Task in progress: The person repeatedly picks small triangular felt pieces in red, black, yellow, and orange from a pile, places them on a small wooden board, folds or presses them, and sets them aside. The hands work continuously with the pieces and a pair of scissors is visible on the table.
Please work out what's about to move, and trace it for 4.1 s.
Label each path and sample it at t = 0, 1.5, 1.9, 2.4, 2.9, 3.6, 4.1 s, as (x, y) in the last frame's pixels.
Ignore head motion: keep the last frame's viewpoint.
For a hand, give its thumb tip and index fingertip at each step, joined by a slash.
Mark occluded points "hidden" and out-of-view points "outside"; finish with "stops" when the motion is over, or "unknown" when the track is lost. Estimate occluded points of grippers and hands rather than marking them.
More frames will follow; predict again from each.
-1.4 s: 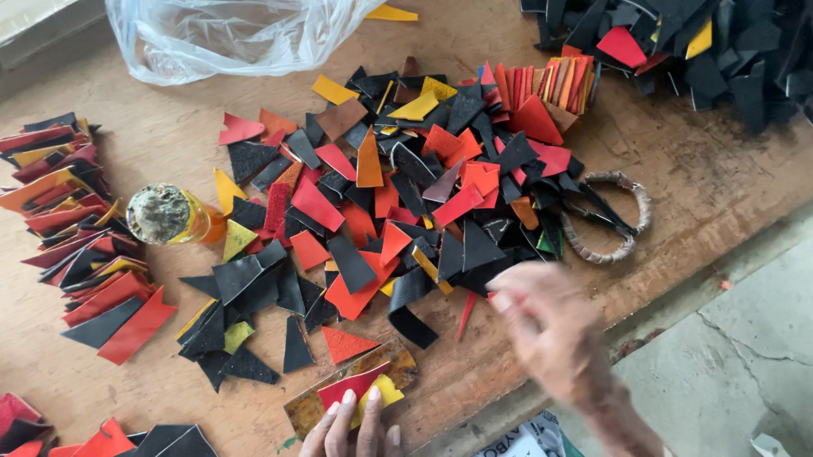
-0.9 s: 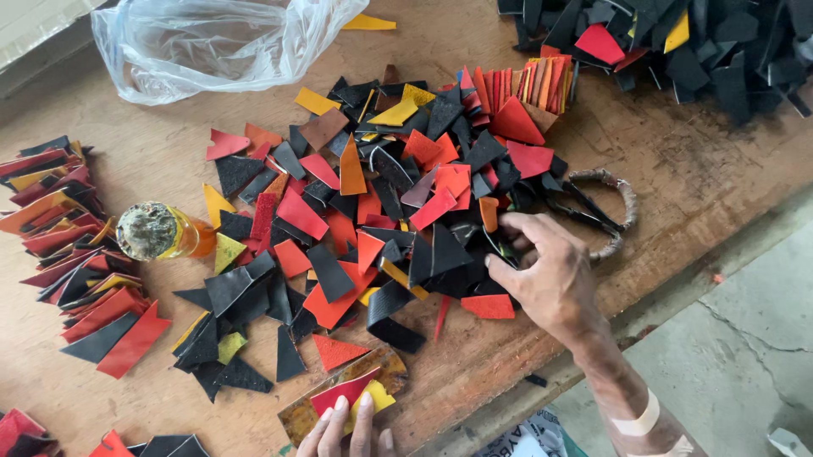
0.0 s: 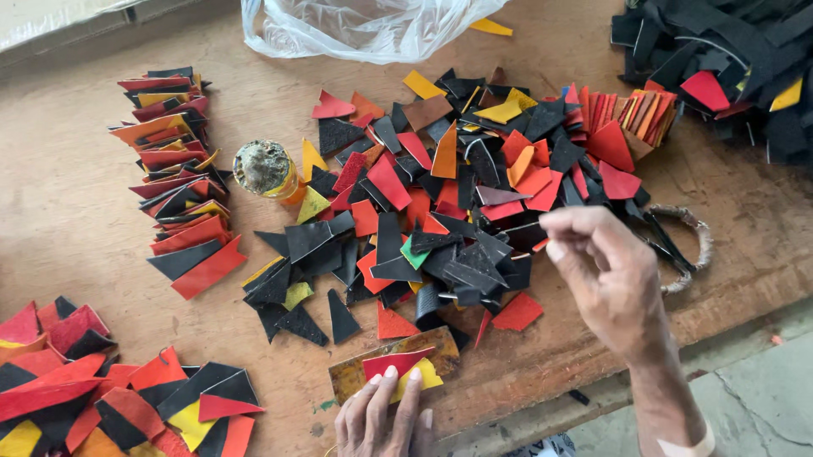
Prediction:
left hand: (423, 410)/(414, 377) (422, 413)/(412, 380) (425, 411)/(413, 377) (431, 412)/(417, 380) (432, 415)/(420, 379) (421, 416)/(413, 379) (409, 410)/(395, 373)
right hand: (546, 248)/(545, 221) (504, 311)/(499, 293) (527, 325)/(503, 301) (562, 270)/(560, 251) (562, 294)/(555, 290) (509, 285)/(521, 248) (568, 244)/(547, 218)

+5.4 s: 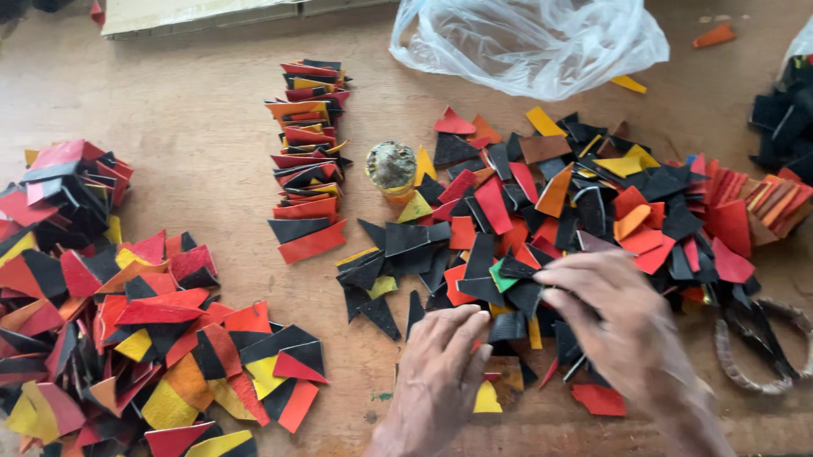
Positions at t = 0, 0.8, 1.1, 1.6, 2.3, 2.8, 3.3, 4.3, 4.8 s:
large black triangular piece: hidden (409, 251) (409, 251) (410, 249) (490, 235) (521, 251) (517, 280) (488, 271) hidden
narrow black piece: (521, 269) (493, 214) (467, 242) hidden hidden hidden hidden hidden hidden
left hand: (488, 350)/(484, 312) (420, 339)/(411, 309) (401, 330)/(381, 287) (378, 315)/(357, 270) (414, 313)/(409, 267) (418, 361)/(416, 325) (449, 441)/(458, 402) (478, 374)/(479, 299) (448, 340)/(448, 295)
right hand: (545, 296)/(542, 271) (510, 211)/(498, 209) (489, 240)/(477, 234) (432, 275)/(435, 239) (511, 248)/(520, 233) (552, 265)/(547, 232) (552, 282)/(546, 245) (542, 254)/(573, 206) (597, 256)/(616, 243)

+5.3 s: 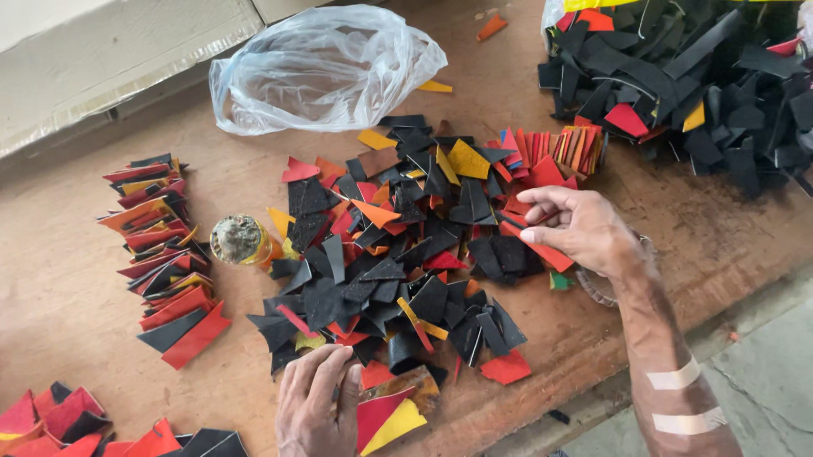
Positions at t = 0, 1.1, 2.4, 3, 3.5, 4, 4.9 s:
short black strip: (513, 222) (394, 365) (389, 367) (386, 375) stops
left hand: (356, 368)/(346, 351) outside/(420, 400) (475, 449)/(421, 390) (473, 452)/(422, 390) (456, 445)/(422, 390) (420, 440)/(390, 388) (378, 421)/(351, 397)
right hand: (528, 233)/(523, 199) (408, 368)/(404, 354) (389, 362)/(386, 355) (383, 367)/(377, 364) (372, 360)/(371, 357) (432, 384)/(415, 370) (417, 390)/(412, 370)

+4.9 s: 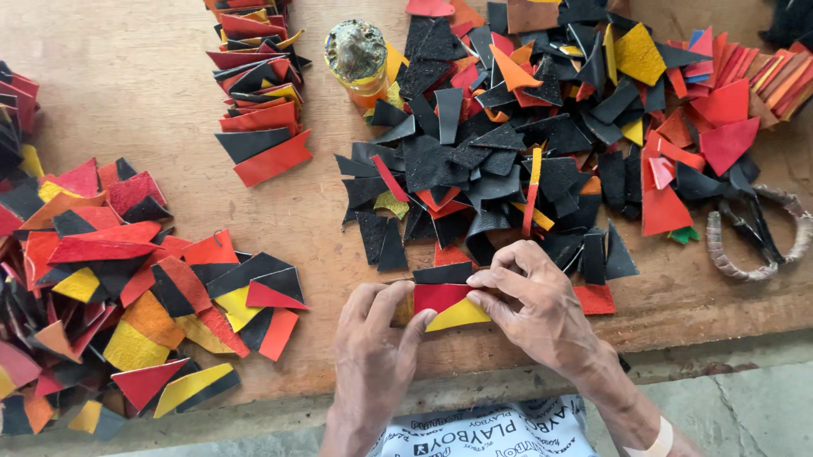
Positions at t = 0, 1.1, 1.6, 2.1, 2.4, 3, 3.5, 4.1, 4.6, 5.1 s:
red and yellow patch: (451, 306) (451, 305) (451, 305) (459, 305) (451, 303) (318, 207) (255, 157) (269, 159) stops
short black strip: (443, 273) (443, 274) (443, 273) (484, 276) (440, 295) (309, 190) (250, 145) (261, 150) stops
red and black patch: (276, 289) (276, 289) (276, 289) (276, 289) (276, 289) (276, 289) (276, 289) (286, 288) (315, 285) (320, 278)
black and yellow patch: (238, 296) (238, 296) (238, 296) (238, 296) (238, 296) (238, 296) (238, 296) (238, 296) (270, 257) (302, 211)
left hand: (427, 314)/(407, 283) (404, 312)/(374, 272) (436, 322)/(395, 298) (447, 313)/(430, 302) (437, 314)/(431, 281) (389, 301)/(363, 273) (400, 303)/(392, 288) (391, 298)/(352, 259) (339, 286)/(292, 254) (340, 286)/(255, 237)
right hand: (472, 299)/(475, 278) (503, 260)/(491, 240) (467, 279)/(466, 249) (481, 290)/(470, 276) (459, 296)/(451, 265) (344, 202)/(332, 179) (284, 164)/(272, 131) (298, 265)/(294, 244) (297, 234)/(290, 219) (326, 198)/(315, 186)

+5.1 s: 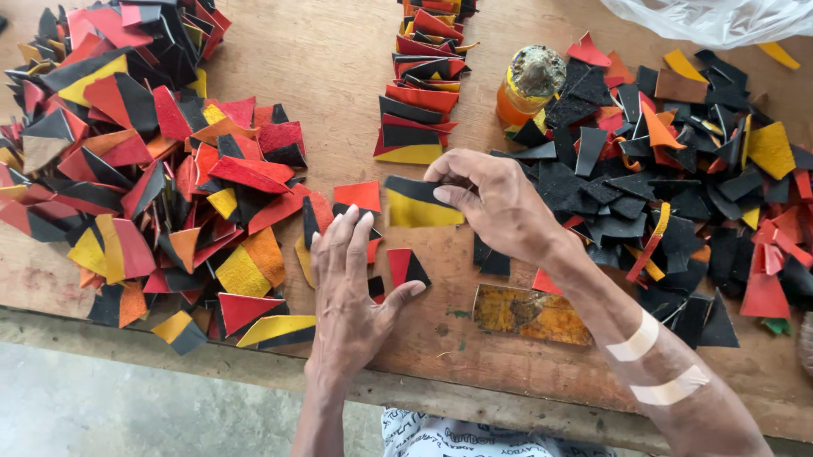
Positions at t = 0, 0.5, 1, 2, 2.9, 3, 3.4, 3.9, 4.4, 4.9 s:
red and black patch: (408, 269) (393, 269) (517, 301) (531, 336) (543, 333) stops
black and yellow patch: (423, 203) (378, 225) stops
small black tapered piece: (497, 260) (497, 260) (497, 260) (497, 260) (497, 260) (497, 260) (492, 265) (573, 287) (543, 312) (537, 313)
left hand: (421, 283)/(364, 214) (398, 275)/(385, 253) (491, 315)/(486, 302) (481, 345)/(483, 290) (442, 278)/(445, 251) (454, 276)/(458, 248) (451, 275)/(453, 247) (518, 407)/(522, 353) (515, 408)/(523, 352) (511, 404)/(521, 356)
right hand: (434, 198)/(428, 185) (397, 200)/(376, 160) (517, 302)/(517, 276) (523, 362)/(545, 326) (551, 347)/(561, 315) (550, 323)/(548, 301) (497, 262)/(489, 246) (563, 289)/(569, 279) (560, 308)/(560, 307) (554, 307)/(557, 306)

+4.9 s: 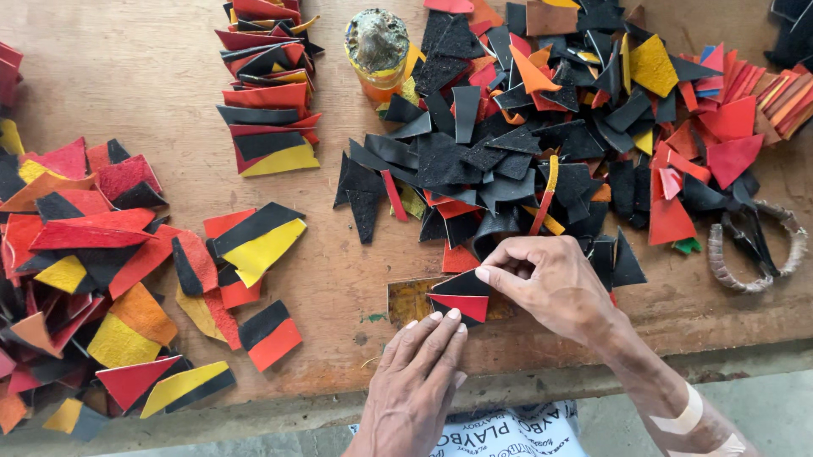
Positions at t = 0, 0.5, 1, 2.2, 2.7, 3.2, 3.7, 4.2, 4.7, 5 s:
small black tapered piece: (465, 283) (462, 284) (461, 283) (461, 284) (459, 291) (437, 234) (427, 222) stops
heap of black, red and yellow scraps: (542, 128) (542, 128) (542, 128) (542, 128) (542, 128) (542, 128) (550, 121) (556, 114) stops
left hand: (461, 377)/(461, 327) (418, 345)/(413, 316) (424, 334)/(422, 305) (436, 355)/(454, 313) (449, 353)/(459, 314) stops
right hand: (481, 272)/(487, 269) (492, 270)/(485, 257) (490, 280)/(476, 259) (480, 290)/(474, 260) (479, 297)/(484, 280) (465, 248)/(466, 229) (499, 157)/(488, 119) (461, 174)/(440, 144) (429, 147)/(441, 129) (480, 158)/(470, 139)

